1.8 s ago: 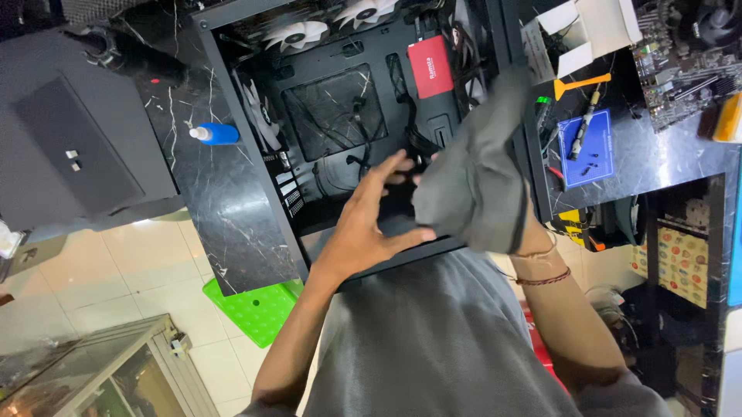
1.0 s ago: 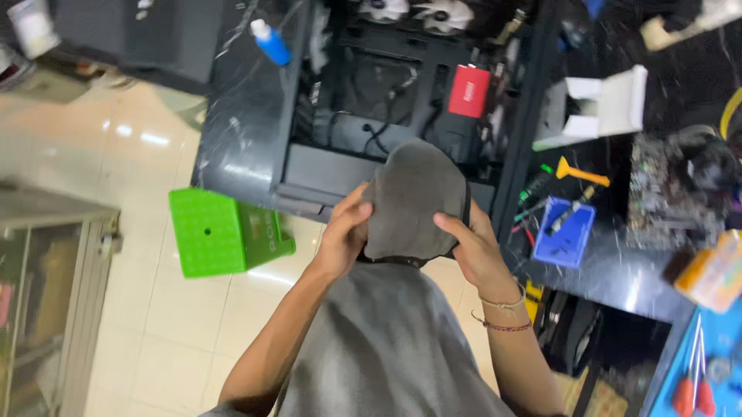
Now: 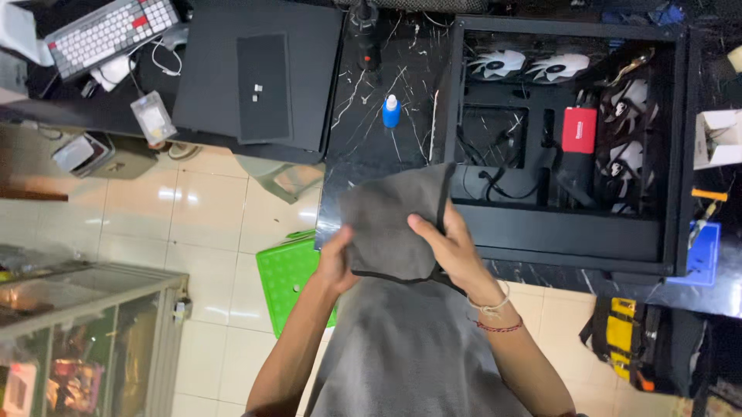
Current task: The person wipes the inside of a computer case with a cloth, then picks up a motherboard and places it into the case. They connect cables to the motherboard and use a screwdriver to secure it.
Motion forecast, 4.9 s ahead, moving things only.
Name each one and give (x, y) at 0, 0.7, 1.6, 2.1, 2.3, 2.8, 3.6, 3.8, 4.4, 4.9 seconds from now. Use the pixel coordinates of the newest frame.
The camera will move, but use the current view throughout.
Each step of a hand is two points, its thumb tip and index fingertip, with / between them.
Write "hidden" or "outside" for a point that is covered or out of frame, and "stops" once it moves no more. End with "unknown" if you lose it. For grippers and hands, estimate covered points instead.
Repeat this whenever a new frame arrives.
gray cleaning cloth: (392, 226) (363, 193) stops
left hand: (355, 229)/(374, 221) (329, 209)/(324, 209) (634, 237)/(681, 235) outside outside outside outside/(727, 189) outside/(722, 189) outside outside
right hand: (413, 221)/(415, 190) (387, 217)/(392, 210) outside/(697, 347) outside outside outside outside outside outside outside

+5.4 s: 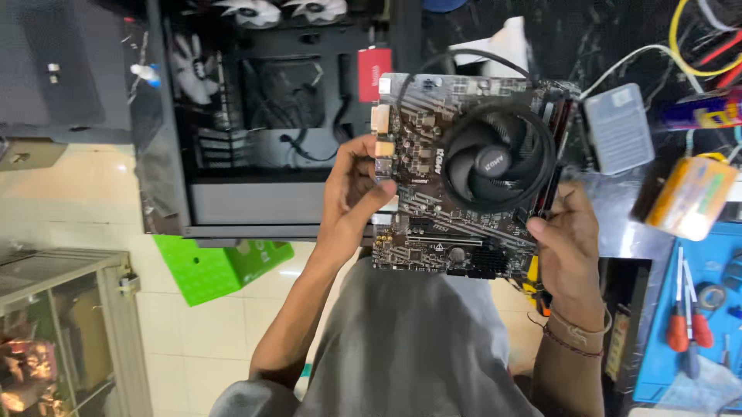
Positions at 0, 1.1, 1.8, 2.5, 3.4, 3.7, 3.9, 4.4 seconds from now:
motherboard with CPU cooler: (466, 174) (311, 140) (335, 107) (422, 101) (409, 113) (394, 112) (390, 121) (400, 122)
bunch of black case cables: (304, 141) hidden hidden (279, 135) (272, 118) (282, 120) (281, 118) (248, 104)
left hand: (393, 189)/(384, 155) (256, 149)/(230, 114) (232, 73)/(222, 20) (278, 170)/(279, 157) (297, 137)/(267, 115) (312, 156)/(285, 126) (292, 146)/(288, 126) (266, 100)/(266, 101)
right hand: (534, 227)/(547, 200) (375, 167)/(391, 151) (420, 176)/(434, 147) (437, 146)/(460, 104) (428, 156)/(456, 120) (417, 154)/(439, 121) (411, 161)/(435, 121) (425, 165)/(440, 131)

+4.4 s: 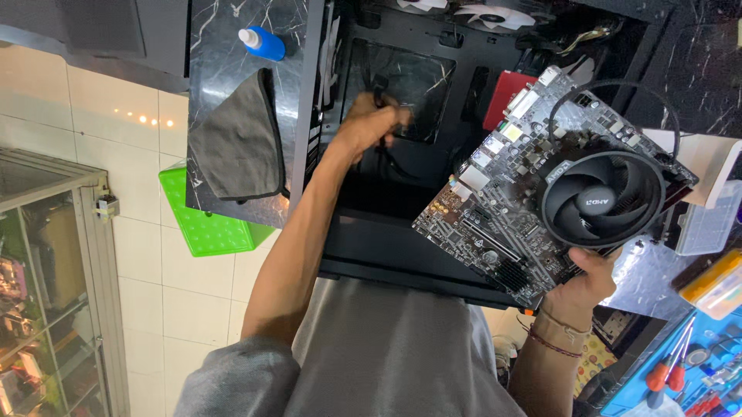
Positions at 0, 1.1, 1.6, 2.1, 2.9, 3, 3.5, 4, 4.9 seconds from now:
motherboard with CPU cooler: (551, 191) (557, 174) (504, 153) (440, 127) (412, 101) (409, 101) (404, 103) (396, 103) (397, 102)
bunch of black case cables: (386, 125) (420, 183) hidden hidden (459, 209) (458, 208) (454, 206) (454, 205) (448, 174)
left hand: (407, 125)/(402, 120) (414, 189)/(413, 179) (470, 211)/(464, 211) (486, 215)/(477, 221) (468, 225)/(468, 228) (466, 225)/(468, 228) (466, 226)/(466, 226) (466, 225)/(468, 227) (443, 184)/(439, 148)
right hand: (580, 259)/(603, 225) (594, 238)/(611, 214) (548, 172)/(565, 132) (462, 125)/(480, 100) (437, 122)/(445, 93) (432, 125)/(439, 95) (414, 124)/(454, 105) (405, 130)/(426, 107) (409, 119)/(432, 111)

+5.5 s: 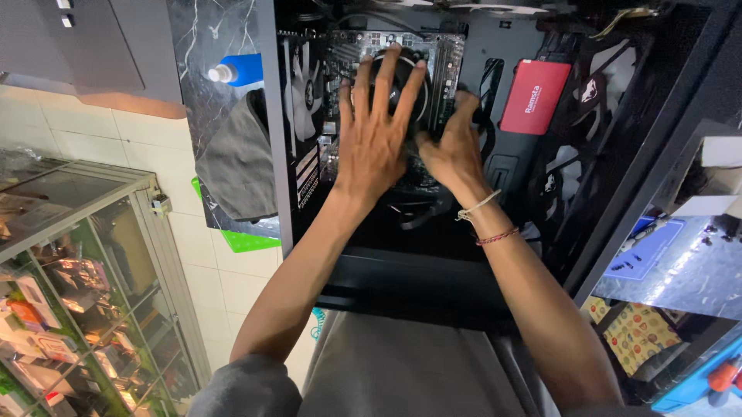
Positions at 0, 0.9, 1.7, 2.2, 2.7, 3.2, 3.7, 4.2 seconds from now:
left hand: (393, 139)/(419, 67) (410, 136)/(416, 58) (420, 124)/(425, 62) (414, 139)/(421, 63) (412, 134)/(421, 63) (405, 135)/(419, 66) (406, 140)/(415, 70) (384, 145)/(416, 73)
right hand: (424, 138)/(453, 103) (425, 140)/(456, 111) (430, 146)/(453, 116) (429, 145)/(451, 117) (428, 143)/(454, 113) (428, 144)/(454, 113) (428, 144)/(453, 110) (425, 149)/(452, 118)

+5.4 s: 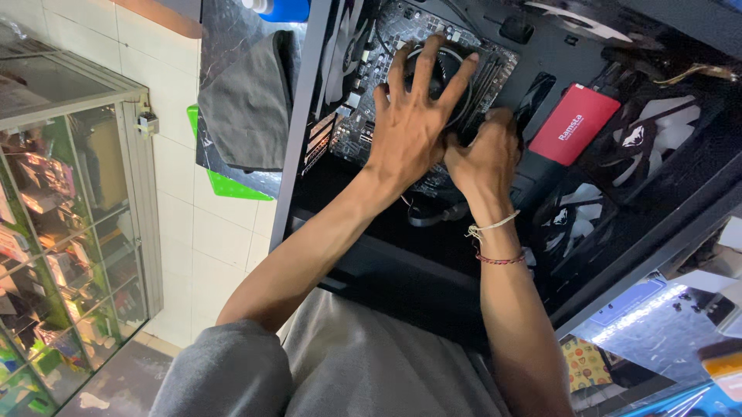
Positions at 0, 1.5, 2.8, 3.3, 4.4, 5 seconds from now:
motherboard with CPU cooler: (423, 102) (427, 105) (426, 100) (438, 86) (428, 94) (426, 95)
left hand: (435, 130)/(473, 62) (438, 132)/(478, 64) (441, 137)/(473, 56) (461, 125)/(484, 46) (418, 134)/(471, 48) (419, 132)/(463, 51)

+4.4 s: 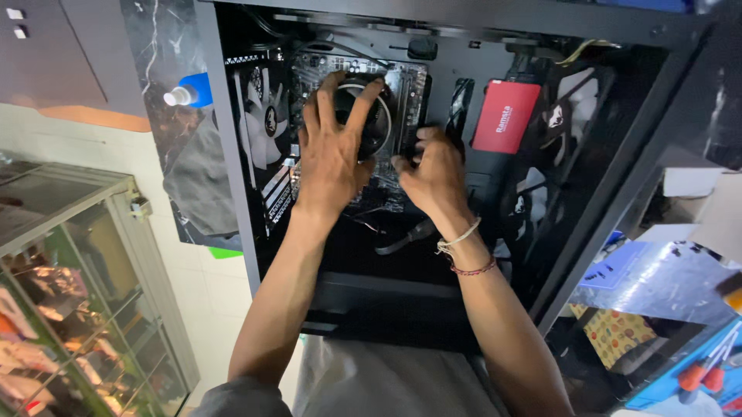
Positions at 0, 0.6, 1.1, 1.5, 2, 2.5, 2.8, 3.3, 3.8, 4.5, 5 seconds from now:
left hand: (360, 169)/(377, 86) (361, 168)/(372, 90) (359, 166)/(372, 89) (362, 167)/(368, 85) (355, 159)/(368, 82) (363, 165)/(369, 93) (364, 160)/(364, 98) (357, 156)/(368, 90) (358, 160)/(366, 91) (358, 157)/(369, 89) (383, 149)/(375, 83)
right hand: (395, 162)/(417, 141) (393, 168)/(420, 143) (394, 167)/(421, 142) (394, 162)/(421, 135) (407, 203)/(415, 166) (412, 248)/(404, 233) (414, 246)/(403, 224) (408, 247)/(397, 232) stops

